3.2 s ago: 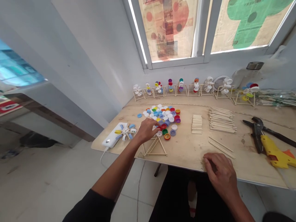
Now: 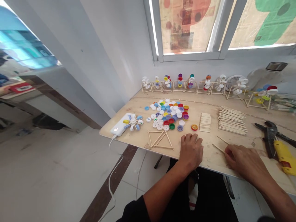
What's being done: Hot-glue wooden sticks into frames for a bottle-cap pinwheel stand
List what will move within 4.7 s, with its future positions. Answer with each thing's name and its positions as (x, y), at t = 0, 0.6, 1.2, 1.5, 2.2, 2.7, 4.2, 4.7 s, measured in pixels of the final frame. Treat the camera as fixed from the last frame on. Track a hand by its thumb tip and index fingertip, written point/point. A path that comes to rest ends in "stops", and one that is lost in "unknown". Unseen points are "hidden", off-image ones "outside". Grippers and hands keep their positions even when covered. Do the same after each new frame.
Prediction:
thin wooden stick: (221, 150) (223, 142) (207, 145) (212, 145) (208, 147) (208, 147) (212, 150) (212, 150)
thin wooden stick: hidden hidden (204, 144) (201, 142) (203, 145) (203, 146) (199, 148) (199, 148)
left hand: (202, 148)/(202, 144) (199, 147)/(203, 144) (206, 143)/(205, 148) (196, 145)/(198, 147) (198, 147)/(200, 148) (199, 148)/(200, 150) (195, 146)/(199, 147) (197, 147)/(200, 148)
right hand: (227, 154)/(229, 158) (230, 146)/(229, 150) (211, 147)/(209, 153) (216, 149)/(215, 151) (213, 152)/(214, 152) (213, 152)/(214, 154) (220, 152)/(217, 153) (220, 152)/(217, 152)

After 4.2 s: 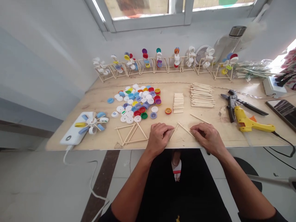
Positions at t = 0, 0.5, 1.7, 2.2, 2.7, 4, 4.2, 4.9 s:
thin wooden stick: (200, 119) (200, 119) (185, 134) (179, 137) (180, 139) (184, 147) (184, 147) (183, 140)
left hand: (170, 131)/(174, 131) (171, 131)/(175, 131) (169, 131)/(174, 131) (168, 131)/(174, 130) (168, 131)/(174, 130) (174, 147)/(172, 143) (174, 146)/(172, 143) (172, 141)/(171, 138)
right hand: (193, 131)/(191, 132) (193, 131)/(191, 131) (197, 135)/(196, 136) (190, 137)/(190, 138) (192, 136)/(191, 136) (195, 148)/(192, 135) (195, 146)/(192, 135) (195, 141)/(195, 136)

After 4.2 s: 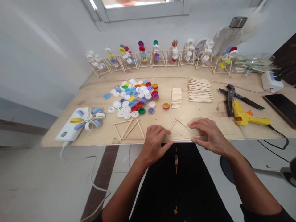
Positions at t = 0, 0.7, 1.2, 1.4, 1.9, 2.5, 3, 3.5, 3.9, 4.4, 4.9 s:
thin wooden stick: (182, 141) (180, 135) stops
wooden stick triangle frame: (135, 132) (135, 132) (135, 132) (135, 132) (135, 132) (136, 133) (134, 132) (126, 132) (134, 135) (138, 131) (141, 128)
wooden stick triangle frame: (122, 128) (122, 128) (122, 128) (122, 128) (122, 128) (122, 128) (117, 127) (112, 126) (113, 127) stops
left hand: (172, 140)/(170, 137) (170, 136)/(169, 132) (168, 135)/(169, 134) (168, 135)/(170, 133) (168, 136)/(170, 132) (131, 135)/(132, 131) (127, 131)/(127, 133) (119, 131)/(119, 133) (127, 131)/(128, 133) (141, 135)/(139, 137) (141, 134)/(141, 137)
right hand: (193, 140)/(190, 129) (193, 135)/(193, 131) stops

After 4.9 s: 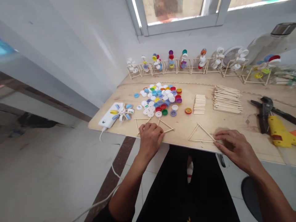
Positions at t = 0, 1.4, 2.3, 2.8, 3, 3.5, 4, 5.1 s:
thin wooden stick: (206, 132) (206, 132) (206, 132) (206, 132) (206, 131) (204, 130) (203, 128) (202, 128)
thin wooden stick: (202, 141) (203, 140) (190, 129) (190, 128) (192, 128) (191, 125) stops
wooden stick triangle frame: (163, 127) (156, 128) stops
left hand: (163, 133)/(162, 136) (192, 140)/(193, 141) (182, 133)/(183, 136) (186, 135)/(187, 135) (188, 134)/(192, 132) (190, 131)/(194, 131) stops
right hand: (217, 144)/(216, 140) (217, 143)/(215, 140) (217, 143)/(215, 139) (217, 143)/(215, 140) (218, 143)/(216, 139) (211, 135)/(209, 133) (207, 133)/(203, 126) (207, 132)/(202, 128)

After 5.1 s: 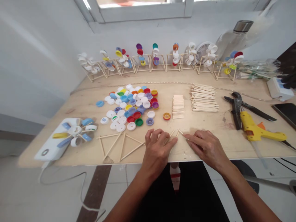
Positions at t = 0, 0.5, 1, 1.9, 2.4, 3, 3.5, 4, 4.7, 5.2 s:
thin wooden stick: (176, 136) (176, 136) (176, 138) (178, 141) (177, 145) (179, 140) (178, 138) hidden hidden hidden

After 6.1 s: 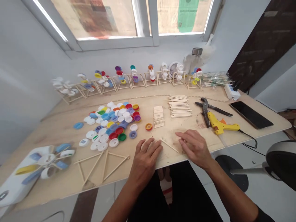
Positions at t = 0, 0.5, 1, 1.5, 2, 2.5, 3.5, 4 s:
yellow hot glue gun: (219, 125) (217, 124) (219, 123) (237, 117) (188, 140) (184, 140) stops
right hand: (182, 140)/(176, 133) (227, 129)/(221, 120) (226, 128)/(222, 120) (221, 127)/(221, 121) (181, 146)/(185, 147) (178, 148)/(183, 148) stops

